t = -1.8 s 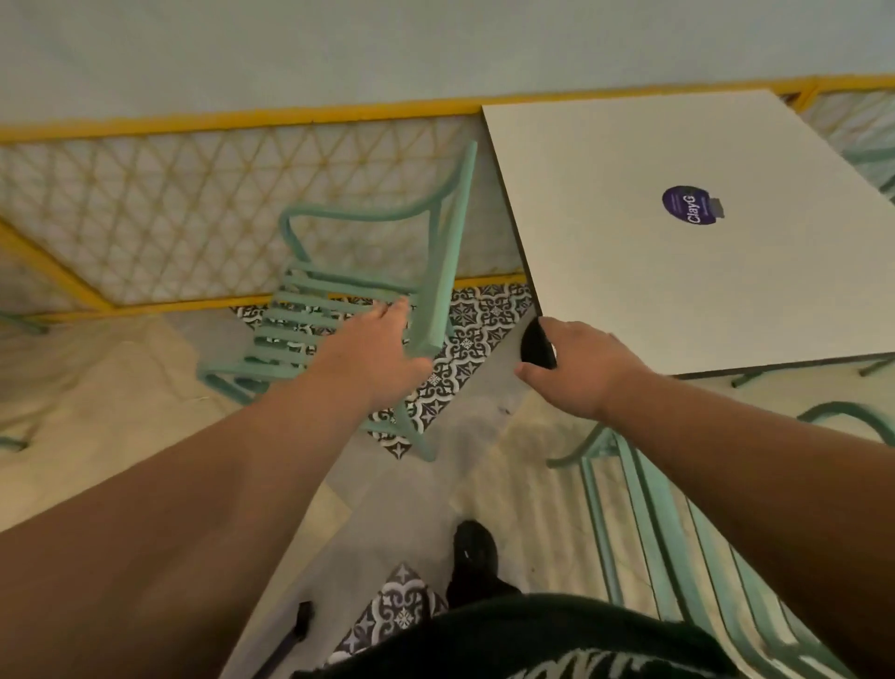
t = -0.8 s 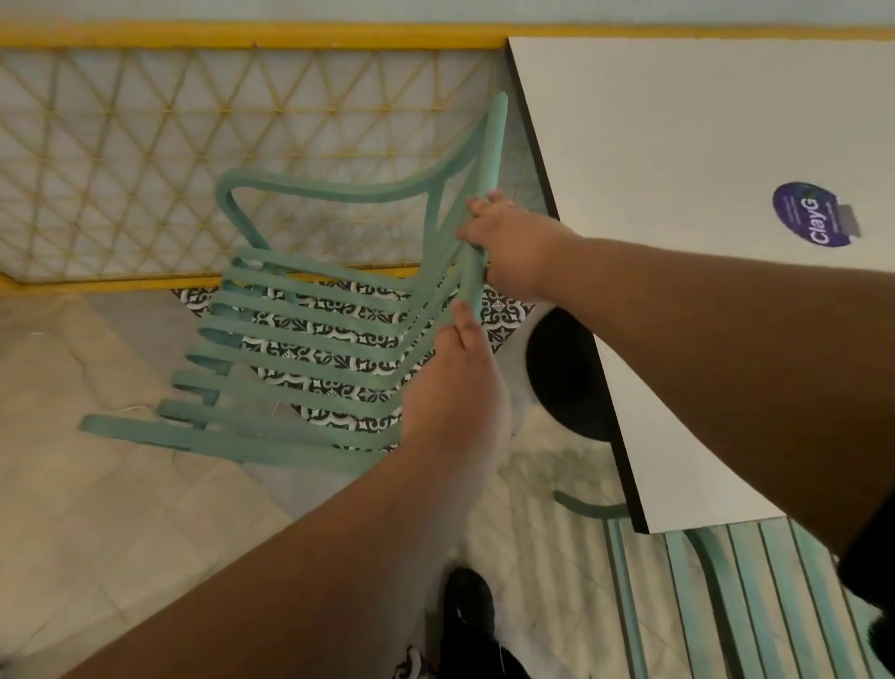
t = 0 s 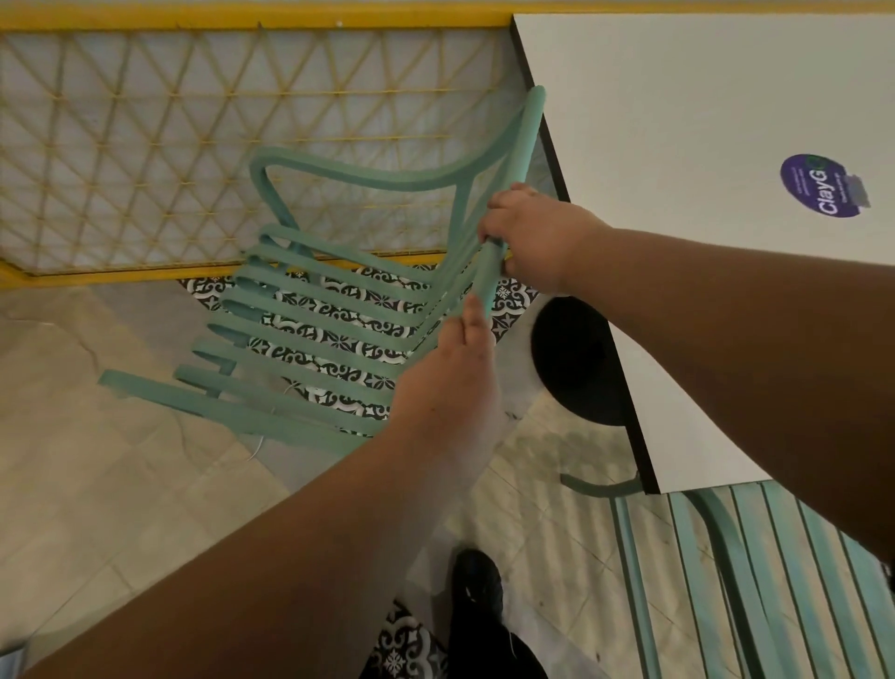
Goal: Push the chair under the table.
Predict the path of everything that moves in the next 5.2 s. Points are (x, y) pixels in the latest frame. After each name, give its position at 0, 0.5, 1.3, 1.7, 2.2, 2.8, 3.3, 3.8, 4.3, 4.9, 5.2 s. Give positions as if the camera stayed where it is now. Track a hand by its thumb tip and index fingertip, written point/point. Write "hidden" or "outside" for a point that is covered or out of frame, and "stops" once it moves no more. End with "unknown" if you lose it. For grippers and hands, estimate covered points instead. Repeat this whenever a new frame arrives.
mint green slatted armchair: (361, 311) (363, 313) (327, 327) (312, 327) (292, 318) (331, 301) (307, 321) (298, 338) (301, 327) (304, 318) (310, 317)
left hand: (477, 377)/(465, 283) (410, 412)/(424, 319) (322, 427)/(350, 337) (290, 438)/(319, 362) (338, 427)/(319, 344) (375, 363)/(349, 362) (311, 371)/(278, 392) (257, 359)/(228, 390) (346, 335)/(316, 388) (325, 320)/(291, 368) (311, 323)/(277, 367)
right hand: (498, 268)/(484, 236) (474, 309)/(472, 275) (411, 356)/(433, 317) (385, 370)/(413, 330) (410, 317)/(450, 241) (462, 307)/(504, 298) (419, 360)/(486, 351) (388, 388)/(461, 382) (460, 331)/(521, 377) (444, 344)/(496, 394) (430, 355)/(482, 408)

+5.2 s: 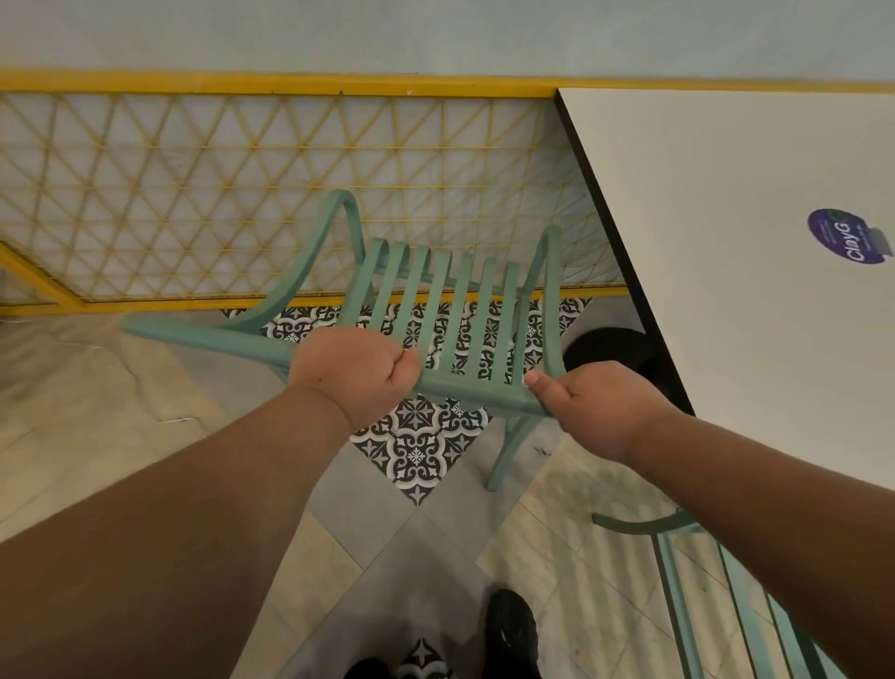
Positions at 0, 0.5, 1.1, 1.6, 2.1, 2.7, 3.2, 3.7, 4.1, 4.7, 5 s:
mint green slatted armchair: (420, 332) (425, 338) (419, 340) (418, 341) (413, 342) (427, 351) (422, 350) (414, 349) (413, 346) (399, 342) (397, 337)
left hand: (418, 338)/(381, 377) (381, 347)/(338, 374) (371, 351)/(281, 326) (350, 344)/(296, 306) (316, 335)/(280, 297) (326, 323)/(306, 283) (320, 312)/(292, 297) (313, 318)/(254, 271) (296, 305)/(249, 251) (256, 271)/(229, 218) (245, 259)/(223, 204)
right hand: (525, 369)/(564, 421) (484, 402)/(532, 455) (478, 400)/(458, 384) (454, 402)/(465, 437) (403, 413)/(420, 455) (375, 428)/(383, 466) (357, 420)/(368, 459) (474, 450)/(451, 423) (441, 461)/(449, 449) (368, 456)/(392, 452) (339, 450)/(364, 442)

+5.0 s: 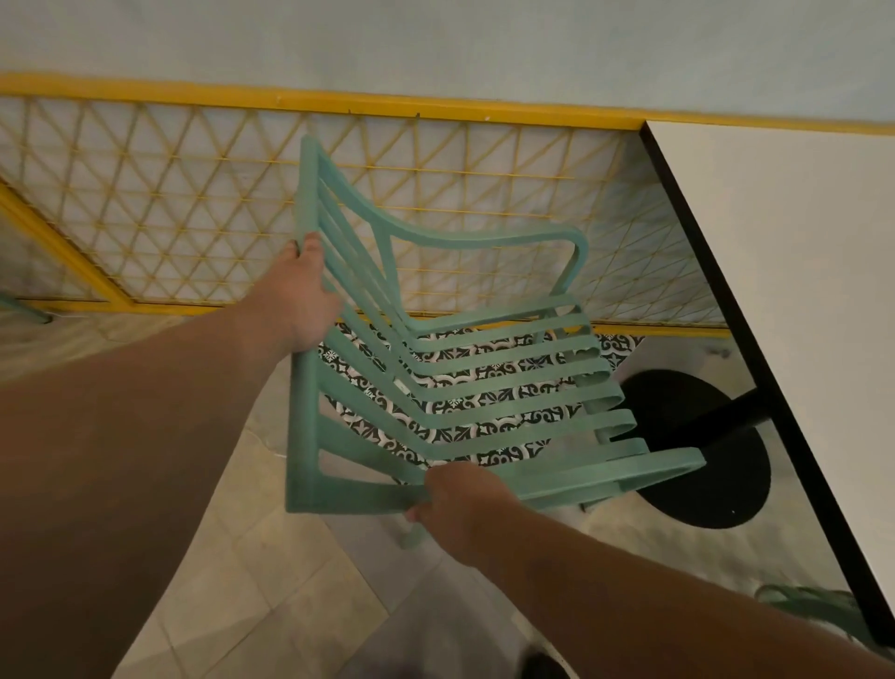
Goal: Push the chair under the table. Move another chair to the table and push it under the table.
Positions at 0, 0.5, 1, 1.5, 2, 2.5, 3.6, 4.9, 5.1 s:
left hand: (324, 289)/(307, 228) (330, 339)/(292, 274) (316, 323)/(292, 258) (302, 300)/(291, 237) (350, 285)/(338, 205) outside (321, 149)/(376, 118) (316, 179)/(398, 174) (321, 186)/(381, 201)
right hand: (408, 510)/(433, 501) (524, 491)/(524, 475) (519, 481)/(521, 477) (500, 480)/(500, 477) (489, 422)/(520, 383) (511, 240)/(585, 199) (317, 270)/(362, 304) (297, 246)/(371, 309) (300, 240)/(367, 314)

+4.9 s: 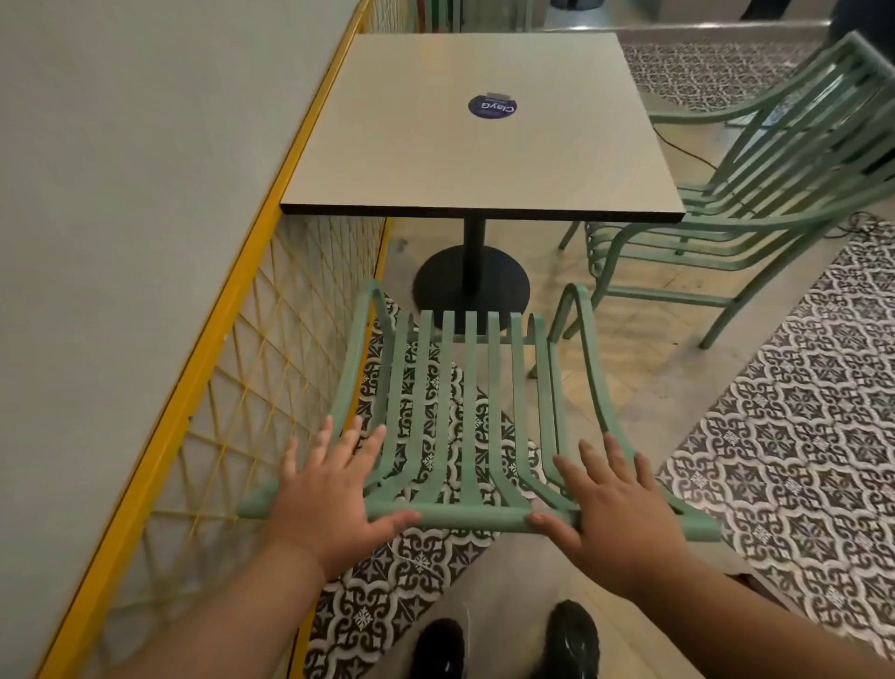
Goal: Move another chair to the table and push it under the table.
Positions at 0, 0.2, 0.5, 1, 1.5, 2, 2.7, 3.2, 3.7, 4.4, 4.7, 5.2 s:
mint green slatted armchair: (473, 427) (472, 423) (474, 409) (475, 384) (475, 362) (474, 339) (473, 320) (474, 315) (472, 307) stops
left hand: (419, 504)/(381, 421) (421, 500)/(382, 454) (426, 469)/(364, 475) (433, 429)/(375, 434) (438, 383)/(383, 395) (439, 347)/(388, 362) (437, 317)/(389, 332) (439, 307)/(390, 326) (455, 287)/(428, 246) (559, 291)/(531, 245) (684, 247)/(642, 206) (798, 238)/(761, 200)
right hand: (530, 508)/(554, 446) (520, 507)/(548, 455) (517, 482)/(569, 493) (516, 437)/(569, 451) (516, 392)/(568, 410) (513, 356)/(562, 378) (509, 325)/(556, 346) (511, 318)/(557, 339) (542, 314)/(567, 282) (667, 310)/(685, 282) (806, 261)/(806, 234) outside/(891, 234)

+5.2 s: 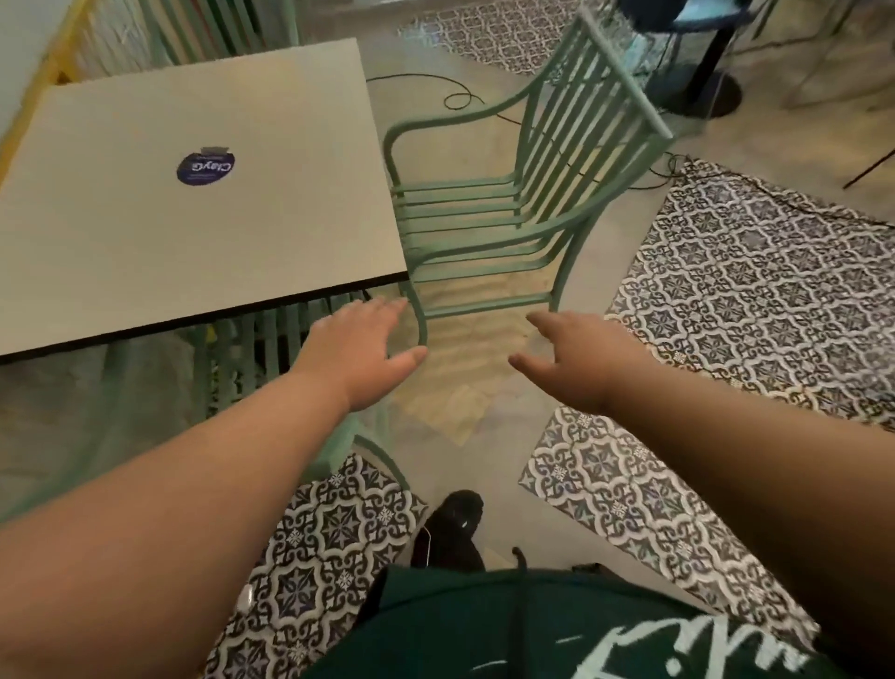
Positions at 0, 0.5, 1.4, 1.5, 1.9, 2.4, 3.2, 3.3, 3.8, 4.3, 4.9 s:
mint green slatted armchair: (515, 196) (515, 196) (515, 196) (515, 196) (515, 196) (515, 196) (509, 203) (508, 202) (499, 202) (469, 214) (443, 227)
left hand: (427, 345)/(405, 292) (526, 204)/(512, 171) (617, 83)/(581, 74) (621, 73)/(584, 65) (645, 36)/(596, 46) (635, 64)/(592, 88) (632, 65)/(631, 110) (637, 58)/(627, 111) (634, 33)/(615, 98) (593, 48)/(582, 105) (556, 64)/(556, 110)
right hand: (509, 352)/(528, 311) (581, 228)/(599, 219) (673, 67)/(660, 60) (671, 53)/(657, 49) (673, 13)/(648, 8) (630, 22)/(599, 22) (609, 29)/(594, 39) (611, 30)/(595, 38) (605, 13)/(578, 43) (565, 27)/(546, 42) (532, 38)/(518, 46)

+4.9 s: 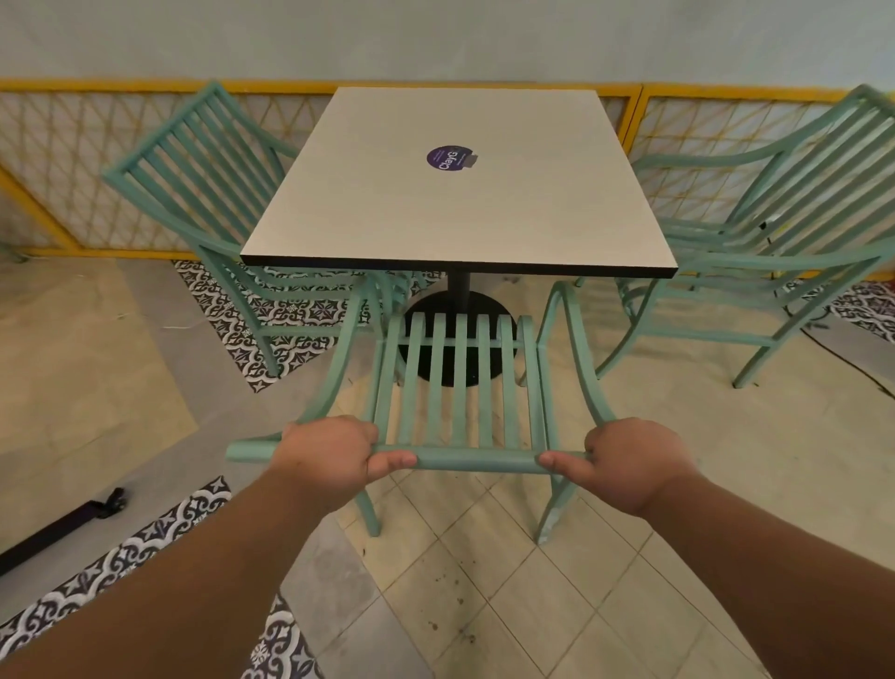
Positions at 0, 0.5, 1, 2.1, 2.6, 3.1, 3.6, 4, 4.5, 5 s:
mint green slatted armchair: (454, 413) (458, 404) (458, 402) (461, 384) (461, 384) (461, 384) (461, 384) (461, 384) hidden hidden
left hand: (415, 456)/(361, 459) (415, 437)/(361, 443) (418, 431)/(364, 444) (328, 436)/(308, 340) (484, 483)/(461, 350) outside/(888, 405) outside outside outside outside
right hand: (538, 457)/(602, 479) (535, 443)/(602, 466) (538, 442)/(606, 463) (544, 474)/(592, 385) (705, 565)/(765, 452) outside outside outside outside outside

